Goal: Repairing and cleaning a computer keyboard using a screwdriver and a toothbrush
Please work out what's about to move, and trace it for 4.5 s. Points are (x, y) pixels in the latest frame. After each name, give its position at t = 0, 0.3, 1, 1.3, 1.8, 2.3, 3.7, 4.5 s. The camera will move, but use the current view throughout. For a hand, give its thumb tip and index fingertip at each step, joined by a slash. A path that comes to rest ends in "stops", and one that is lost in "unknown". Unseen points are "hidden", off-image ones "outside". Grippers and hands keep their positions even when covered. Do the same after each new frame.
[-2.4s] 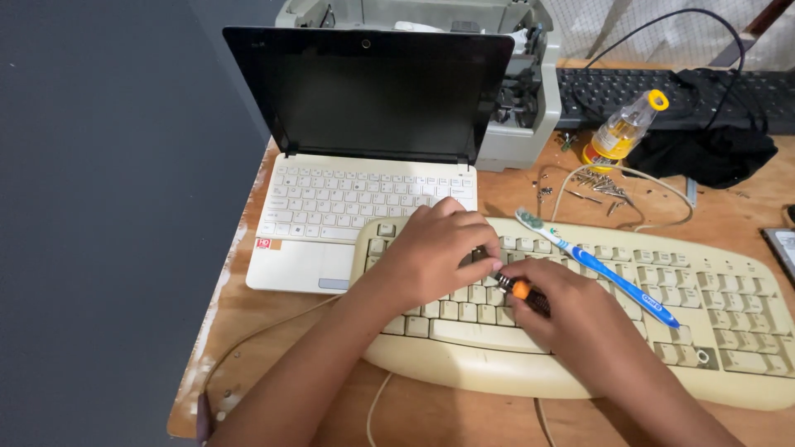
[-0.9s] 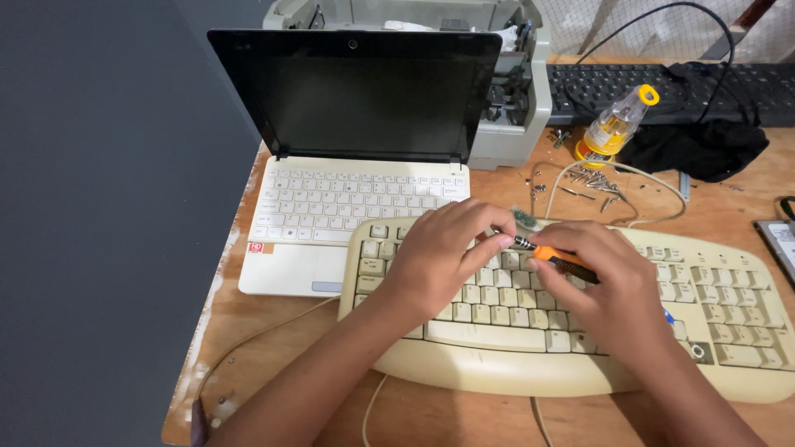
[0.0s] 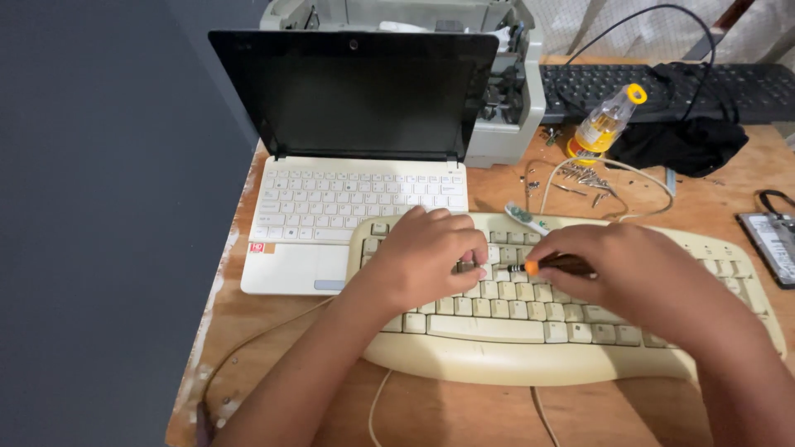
orange and black screwdriver: (538, 267) (536, 275) (530, 295) (543, 299) (563, 318) (576, 311) (575, 311) (567, 288)
left hand: (480, 272)/(476, 269) (487, 282)/(480, 264) (496, 281)/(502, 268) (500, 278)/(496, 275) (535, 297)/(531, 288) (539, 296)/(532, 291) (543, 294)/(538, 283) (492, 264)/(492, 258)
right hand: (542, 283)/(537, 273) (535, 280)/(517, 281) (527, 306)/(519, 279) (536, 311)/(528, 287) (532, 326)/(545, 299) (558, 308)/(562, 301) (560, 309)/(554, 302) (569, 296)/(561, 274)

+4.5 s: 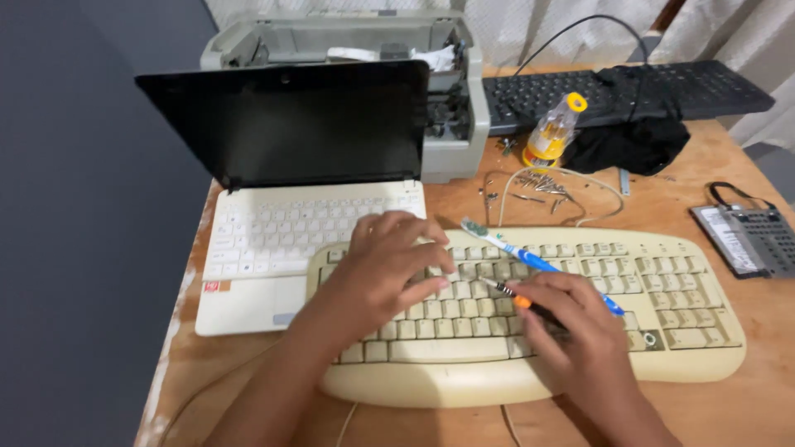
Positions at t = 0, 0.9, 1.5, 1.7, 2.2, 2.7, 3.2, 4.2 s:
orange and black screwdriver: (523, 302) (488, 285) (482, 265) (491, 273) (489, 290) (491, 297) (483, 298) (500, 298)
left hand: (446, 285)/(446, 279) (447, 296)/(444, 284) (446, 297)/(443, 284) (447, 301)/(442, 283) (452, 300)/(448, 283) (452, 300)/(442, 286) (454, 295)/(443, 277) (448, 294)/(446, 282)
right hand: (526, 310)/(516, 288) (485, 297)/(494, 298) (474, 278)/(475, 280) (485, 294)/(473, 280) (489, 300)/(476, 287) (486, 304)/(474, 293) (481, 305)/(476, 297) (495, 305)/(474, 293)

